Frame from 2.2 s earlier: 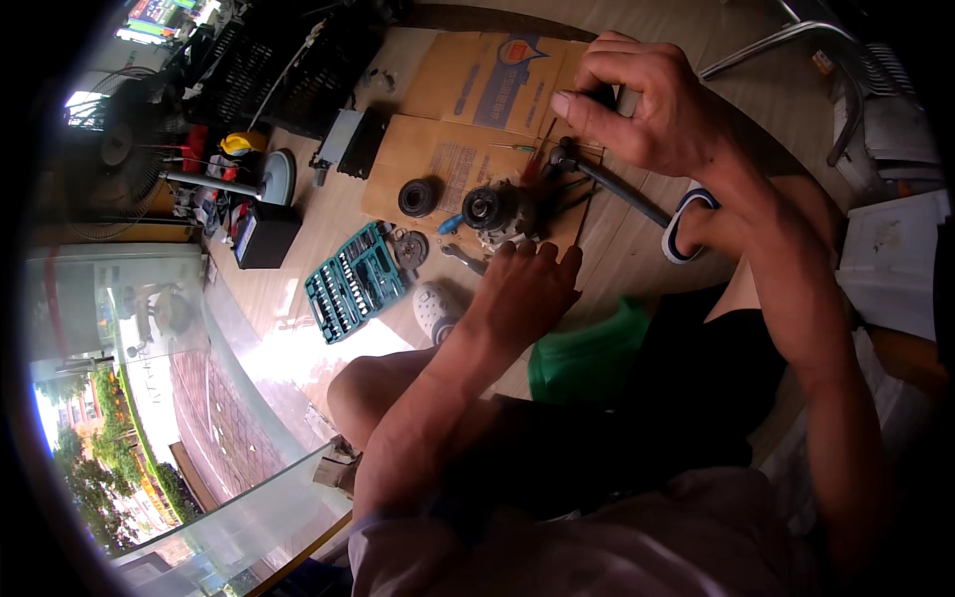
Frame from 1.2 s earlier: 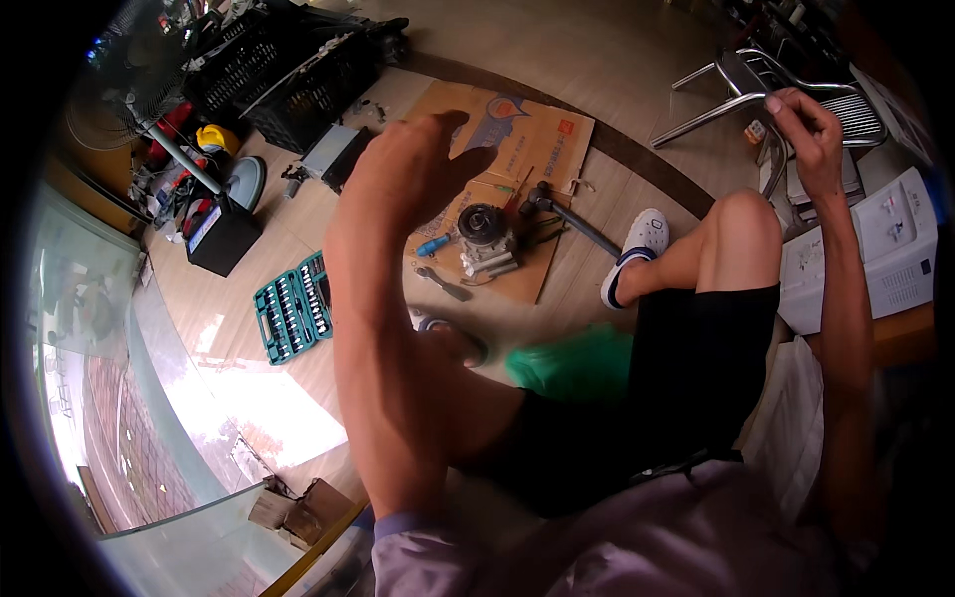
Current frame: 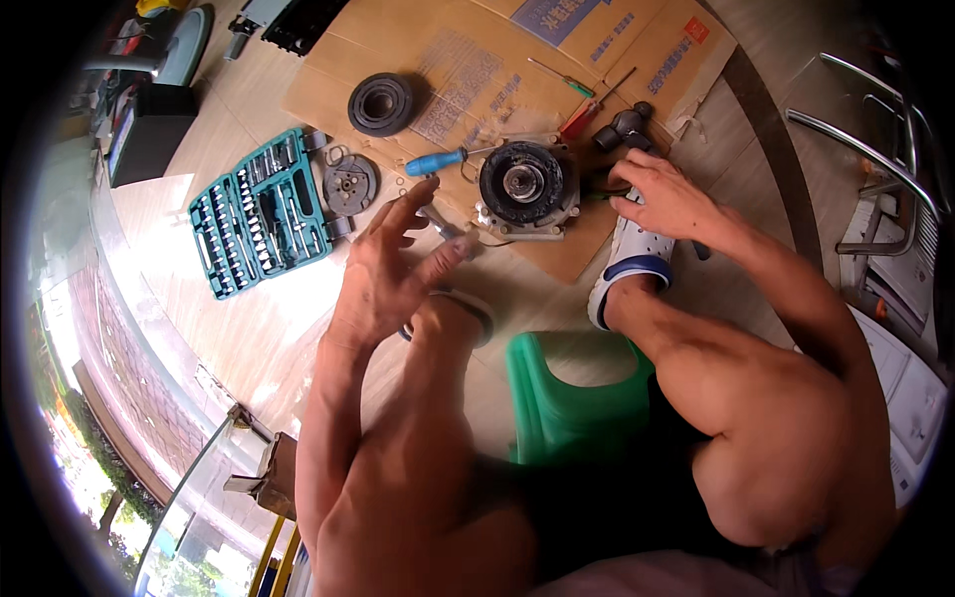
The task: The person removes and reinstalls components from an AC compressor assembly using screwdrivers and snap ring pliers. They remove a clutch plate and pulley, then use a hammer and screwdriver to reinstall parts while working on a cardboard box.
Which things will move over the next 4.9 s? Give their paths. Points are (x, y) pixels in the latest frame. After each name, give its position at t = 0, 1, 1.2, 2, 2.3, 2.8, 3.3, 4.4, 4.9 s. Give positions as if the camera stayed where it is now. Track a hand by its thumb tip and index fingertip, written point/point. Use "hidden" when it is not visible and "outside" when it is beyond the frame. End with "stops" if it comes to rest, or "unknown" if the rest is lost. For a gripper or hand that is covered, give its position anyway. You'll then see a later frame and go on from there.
green-handled screwdriver: (569, 81) (569, 81) (569, 81) (572, 84) (596, 64) (563, 120) (544, 126) (541, 140) (546, 142)
left hand: (472, 245)/(431, 183) (523, 261)/(472, 178) (512, 258)/(463, 193) (470, 240)/(459, 223) (469, 242)/(459, 229) (461, 242)/(456, 234) (468, 247)/(464, 238) stops
right hand: (623, 202)/(623, 179) (601, 207)/(593, 179) (608, 206)/(597, 175) (587, 97)/(594, 87) (608, 71)/(612, 67) (604, 114)/(602, 81) (586, 140)/(574, 100) (564, 153)/(558, 125) (550, 154)/(551, 129)

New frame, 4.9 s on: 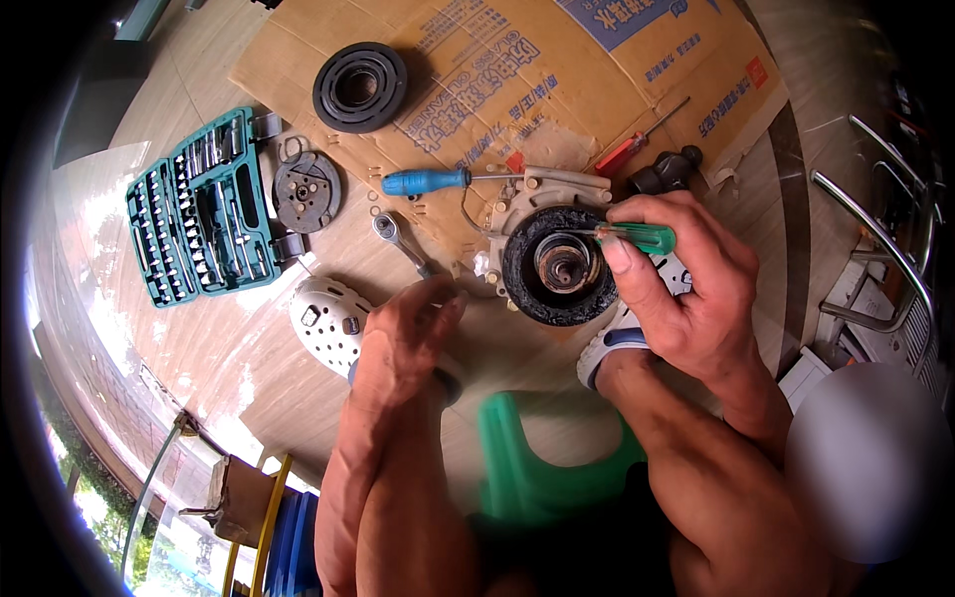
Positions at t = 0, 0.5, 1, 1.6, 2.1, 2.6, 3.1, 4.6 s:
green-handled screwdriver: (619, 234) (620, 233) (627, 232) (618, 251) (614, 262) (606, 264) (337, 243) (269, 188)
metal snap rings: (295, 148) (295, 148) (295, 148) (295, 148) (295, 148) (295, 148) (295, 148) (320, 150)
left hand: (456, 304)/(448, 286) (459, 302)/(453, 284) (578, 284)/(564, 203) (606, 305)/(636, 223) (612, 291)/(640, 231) (592, 301)/(626, 234) (367, 238)/(345, 218) (295, 158)/(316, 174)
right hand: (614, 247)/(625, 210) (604, 245)/(618, 214) (601, 242)/(617, 211) (624, 262)/(616, 213) (626, 271)/(628, 237) (587, 271)/(593, 236) (597, 261)/(607, 219) (604, 260)/(611, 221)

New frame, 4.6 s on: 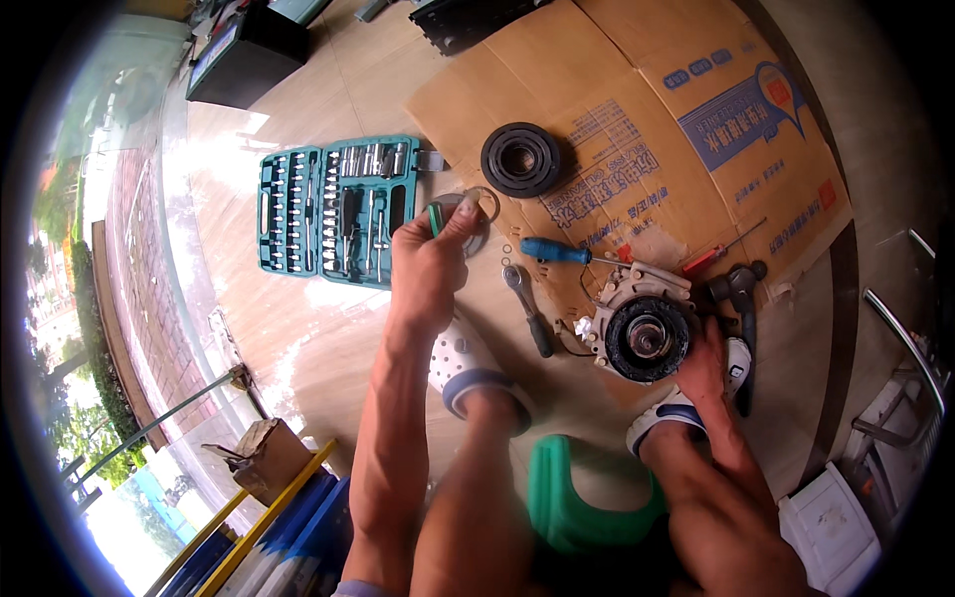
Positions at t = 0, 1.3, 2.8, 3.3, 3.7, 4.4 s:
green-handled screwdriver: (436, 221) (554, 333) (554, 358) (554, 347) (554, 347) (575, 375)
metal snap rings: (480, 204) (634, 322) (624, 346) (625, 347) (623, 345) (639, 364)
left hand: (465, 206)/(475, 223) (600, 344)/(602, 343) (593, 367)/(594, 354) (600, 368)/(589, 360) (605, 365)/(590, 366) (621, 407)/(615, 385)
right hand: (669, 345)/(681, 313) (636, 342)/(631, 345) (641, 336)/(645, 340) (641, 341)/(636, 360) (634, 344)/(652, 375) (649, 360)/(683, 380)

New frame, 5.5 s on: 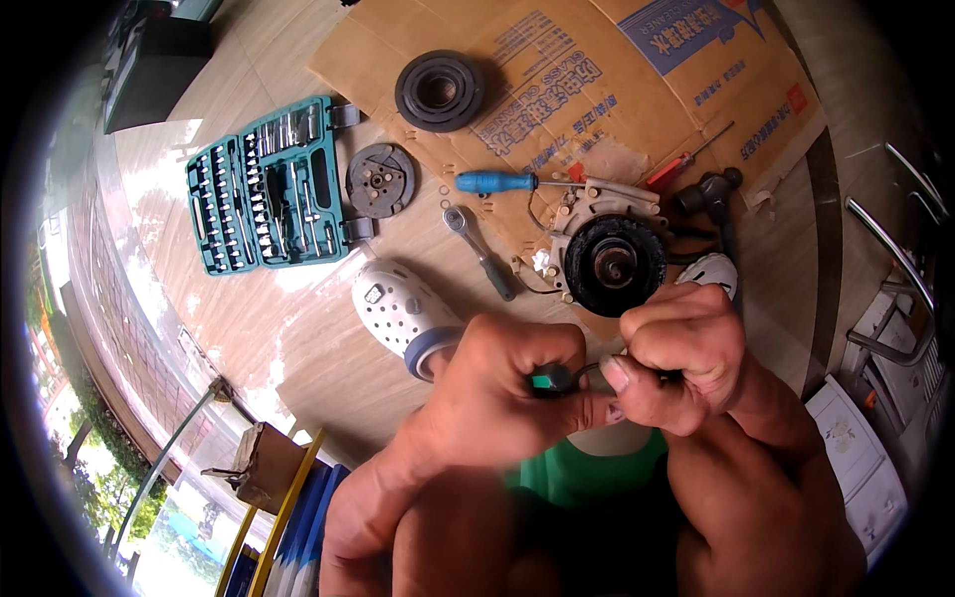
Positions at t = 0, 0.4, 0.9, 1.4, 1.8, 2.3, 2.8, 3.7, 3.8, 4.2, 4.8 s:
green-handled screwdriver: (546, 381) (530, 371) (510, 325) (502, 316) (482, 312) (484, 285) (486, 296) (492, 291) (489, 291) (487, 266) (478, 288)
metal snap rings: (592, 378) (581, 366) (588, 305) (573, 287) (591, 297) (582, 296) (581, 288) (594, 282) (593, 281) (612, 257) (604, 116)
left hand: (616, 415)/(554, 399) (603, 398)/(541, 394) (590, 341)/(566, 336) (576, 320)/(555, 325) (548, 318)/(564, 280) (539, 274)/(571, 275) (555, 285)/(563, 272) (562, 286)/(560, 272) (560, 287)/(558, 273) (568, 252)/(576, 246) (516, 291)/(521, 272)
right hand: (621, 365)/(678, 369) (596, 349)/(662, 359) (616, 291)/(645, 313) (608, 305)/(607, 280) (618, 289)/(621, 271) (620, 300)/(618, 286) (627, 291)/(614, 256) (605, 302)/(603, 309) (603, 303)/(605, 311) (621, 269)/(625, 293) (607, 116)/(614, 141)

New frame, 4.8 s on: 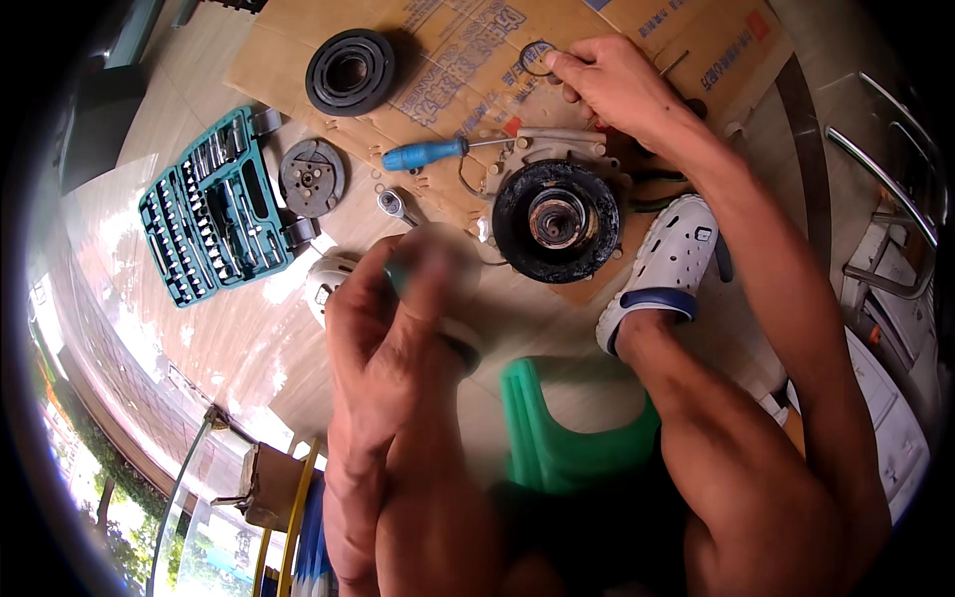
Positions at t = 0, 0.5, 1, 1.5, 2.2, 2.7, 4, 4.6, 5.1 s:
green-handled screwdriver: (397, 275) (347, 280) (654, 204) (605, 210) (591, 194) (598, 194) (679, 219) (690, 204) (689, 205)
metal snap rings: (539, 58) (522, 74) stops
black ball-peen hammer: (695, 112) (695, 112) (695, 112) (695, 112) (676, 135) stops
left hand: (438, 271)/(449, 248) (400, 245)/(381, 195) (701, 263)/(724, 177) (658, 281)/(672, 192) (642, 232)/(645, 168) (632, 226)/(643, 161) (641, 232)/(647, 200) (646, 220)/(642, 199) (642, 205)/(644, 139)
right hand: (543, 58)/(557, 85) (579, 72)/(577, 86) (716, 178)/(721, 156) (692, 182)/(705, 146) (693, 176)/(707, 147) (698, 172)/(712, 142) (682, 163)/(686, 143) stops

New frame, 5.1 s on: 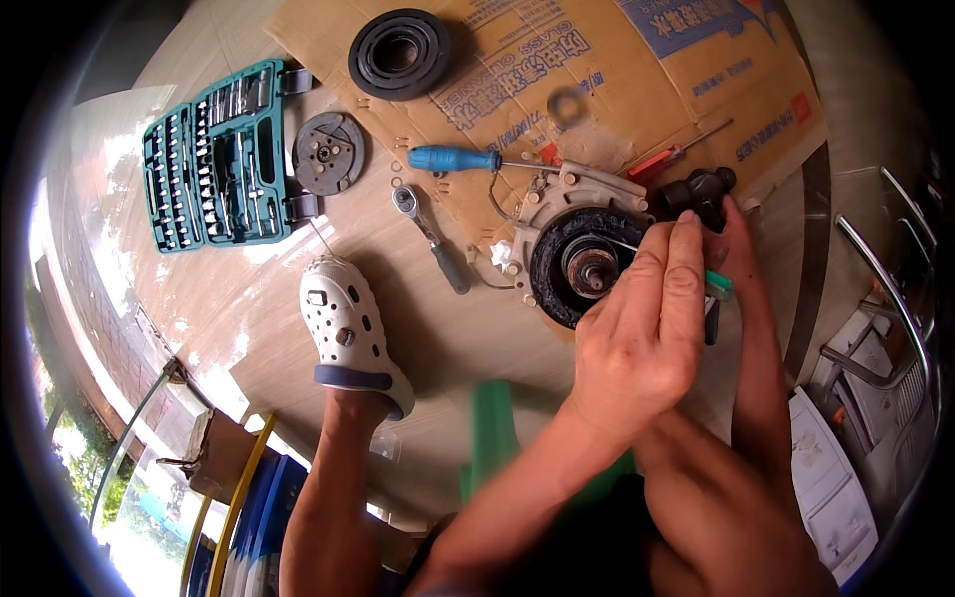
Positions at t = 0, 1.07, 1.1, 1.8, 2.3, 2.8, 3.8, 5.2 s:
black ball-peen hammer: (703, 197) (855, 324) (858, 333) (830, 329) (812, 298) (840, 331) (858, 338) (818, 301)
left hand: (662, 266)/(684, 208) (683, 253)/(686, 223) (686, 251)/(690, 222) (681, 261)/(684, 221) (649, 274)/(687, 211) (654, 277)/(688, 211) (665, 275)/(687, 212) (669, 278)/(695, 209)
right hand: (690, 218)/(696, 197) (892, 340)/(842, 313) (896, 362)/(851, 321) (810, 395)/(847, 277) (818, 354)/(796, 292) (834, 400)/(843, 289) (834, 391)/(831, 290) (830, 361)/(786, 308)

